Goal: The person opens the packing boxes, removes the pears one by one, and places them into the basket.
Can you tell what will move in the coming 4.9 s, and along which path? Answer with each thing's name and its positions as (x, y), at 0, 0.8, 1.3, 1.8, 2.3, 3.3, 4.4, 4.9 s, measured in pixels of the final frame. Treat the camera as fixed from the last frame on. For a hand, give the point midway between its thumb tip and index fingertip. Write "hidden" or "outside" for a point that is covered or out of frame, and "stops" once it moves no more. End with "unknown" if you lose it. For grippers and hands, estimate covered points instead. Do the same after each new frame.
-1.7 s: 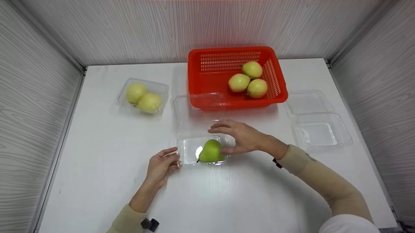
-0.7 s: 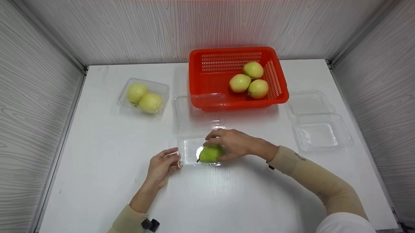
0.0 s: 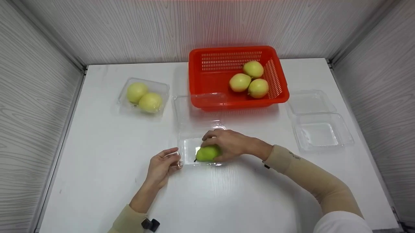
green pear: (209, 153) (208, 150) (211, 143) (223, 132) (241, 114) (252, 88) (241, 91) (239, 93)
right hand: (204, 152) (205, 150) (209, 143) (221, 132) (240, 114) (248, 86) (237, 88) (235, 90)

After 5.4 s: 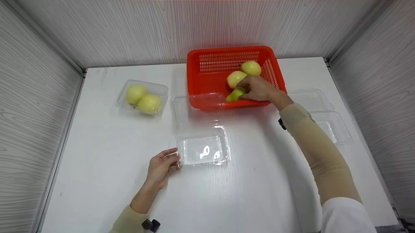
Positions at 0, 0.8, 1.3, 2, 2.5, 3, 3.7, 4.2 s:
right hand: (234, 90) (239, 84) (240, 90) (232, 113) (228, 125) (224, 132) (221, 135) (218, 136)

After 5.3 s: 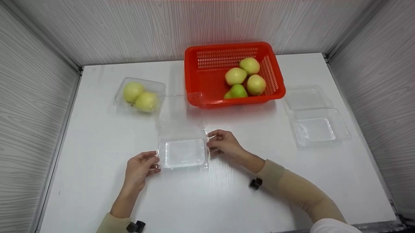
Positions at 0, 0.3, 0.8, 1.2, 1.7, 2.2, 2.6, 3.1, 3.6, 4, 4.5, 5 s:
open clear plastic clamshell box: (183, 138) (183, 139) (181, 138) (174, 140) (162, 143) (151, 145) (142, 146) (131, 147) (120, 148) (114, 148) (106, 149) (100, 148)
left hand: (156, 152) (155, 152) (154, 152) (146, 153) (133, 156) (120, 158) (111, 159) (100, 161) (89, 163) (83, 165) (75, 167) (68, 167)
right hand: (204, 138) (204, 126) (203, 115) (197, 117) (185, 123) (174, 125) (165, 126) (154, 127) (143, 126) (137, 126) (130, 128) (129, 129)

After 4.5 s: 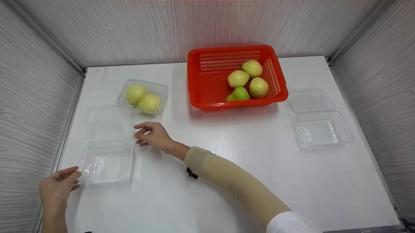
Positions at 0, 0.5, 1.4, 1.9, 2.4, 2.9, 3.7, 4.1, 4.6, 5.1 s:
open clear plastic clamshell box: (109, 151) (104, 150) (92, 152) (93, 143) (87, 143) stops
left hand: (78, 168) (71, 168) (56, 170) (49, 153) (55, 120) (90, 86) (114, 85) (120, 87) (126, 91) (128, 95)
right hand: (132, 129) (132, 130) (154, 120) (161, 111) (161, 109) (161, 107) (162, 106) (161, 106) (159, 105) (164, 104)

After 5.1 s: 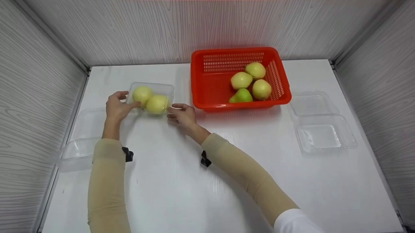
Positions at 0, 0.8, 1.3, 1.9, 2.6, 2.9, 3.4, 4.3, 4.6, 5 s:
clear box with two yellow pears: (150, 100) (154, 105) (156, 108) (160, 112) (165, 118) (167, 120) (171, 126) (180, 134) (184, 136) (190, 139)
left hand: (132, 94) (133, 102) (135, 105) (138, 111) (143, 118) (145, 121) (149, 126) (158, 135) (161, 138) (168, 141)
right hand: (167, 104) (171, 106) (174, 109) (180, 112) (185, 119) (188, 122) (192, 127) (202, 137) (206, 139) (212, 142)

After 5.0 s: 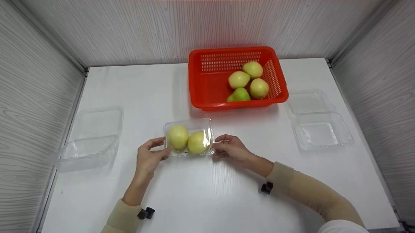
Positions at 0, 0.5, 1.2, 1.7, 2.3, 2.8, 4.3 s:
clear box with two yellow pears: (189, 138) (197, 140) (205, 139) (211, 138) stops
left hand: (167, 140) (175, 142) (184, 141) (190, 140) (186, 137) (183, 143) (188, 146)
right hand: (211, 141) (219, 143) (228, 143) (234, 142) (240, 136) (234, 140) (194, 154)

